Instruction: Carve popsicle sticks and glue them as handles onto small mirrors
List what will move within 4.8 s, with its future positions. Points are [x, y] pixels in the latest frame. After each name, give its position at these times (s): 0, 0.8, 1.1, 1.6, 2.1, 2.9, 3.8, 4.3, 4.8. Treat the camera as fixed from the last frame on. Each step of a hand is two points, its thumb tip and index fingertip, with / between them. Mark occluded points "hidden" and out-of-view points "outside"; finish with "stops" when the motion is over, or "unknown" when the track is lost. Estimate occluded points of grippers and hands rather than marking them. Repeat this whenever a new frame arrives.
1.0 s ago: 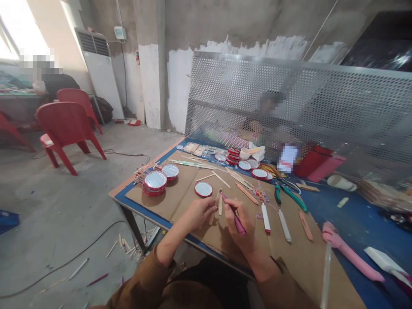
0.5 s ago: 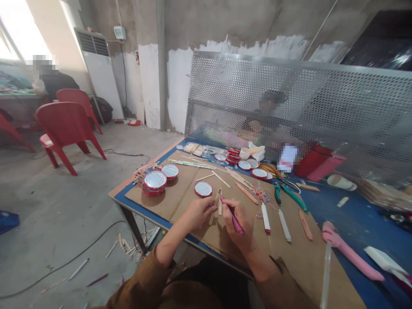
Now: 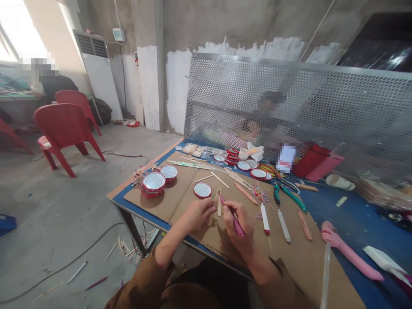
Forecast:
purple carving knife: [234, 221] [233, 220] [236, 219] [233, 213] [211, 225] [236, 223] [233, 221] [239, 225] [236, 221]
right hand: [226, 209]/[223, 205] [225, 209]/[222, 206] [228, 208]/[226, 206] [225, 204]/[224, 200] [202, 219]/[197, 210] [230, 217]/[229, 209] stops

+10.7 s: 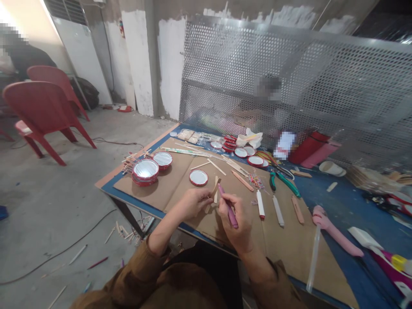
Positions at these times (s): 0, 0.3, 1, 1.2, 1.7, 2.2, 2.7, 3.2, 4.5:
purple carving knife: [229, 209] [231, 209] [233, 207] [230, 206] [230, 207] [232, 208] [230, 207] [234, 209] [228, 198]
right hand: [222, 204]/[221, 197] [225, 203]/[224, 197] [226, 202]/[226, 194] [223, 203]/[223, 195] [224, 203]/[223, 195] [224, 202]/[223, 195] [223, 203]/[222, 195] [226, 203]/[223, 195] [248, 179]/[245, 169]

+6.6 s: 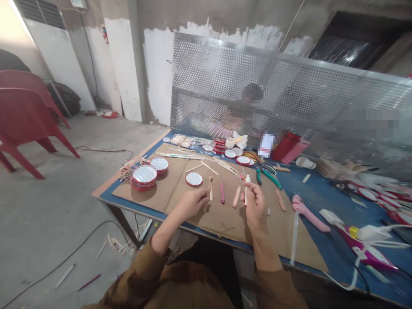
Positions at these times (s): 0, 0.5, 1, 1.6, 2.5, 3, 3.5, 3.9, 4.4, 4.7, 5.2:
gray carving knife: [268, 211] [268, 211] [262, 194] [235, 191] [223, 203] [222, 202] [222, 202] stops

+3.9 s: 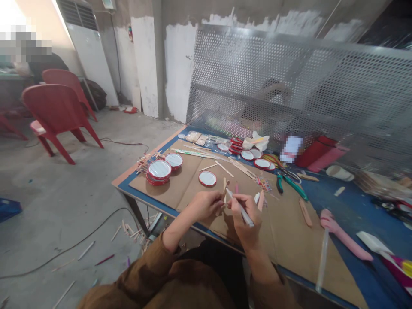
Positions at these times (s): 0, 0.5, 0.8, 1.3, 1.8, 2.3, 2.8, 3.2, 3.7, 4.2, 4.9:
gray carving knife: [242, 210] [243, 210] [242, 210] [245, 213] [242, 212] [251, 210] [255, 221] [251, 216] [249, 215] [253, 217] [254, 218]

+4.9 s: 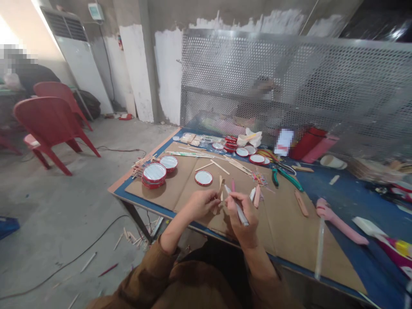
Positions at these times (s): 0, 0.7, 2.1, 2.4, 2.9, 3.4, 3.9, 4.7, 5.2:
gray carving knife: [238, 209] [238, 208] [238, 208] [236, 205] [245, 208] [249, 209] [250, 209] [238, 209] [237, 208]
right hand: [230, 200]/[228, 196] [229, 199]/[227, 196] [230, 200]/[228, 196] [227, 199]/[226, 196] [236, 200]/[235, 197] [239, 197]/[237, 195] [241, 201]/[240, 195] [229, 202]/[230, 197] [227, 201]/[230, 195]

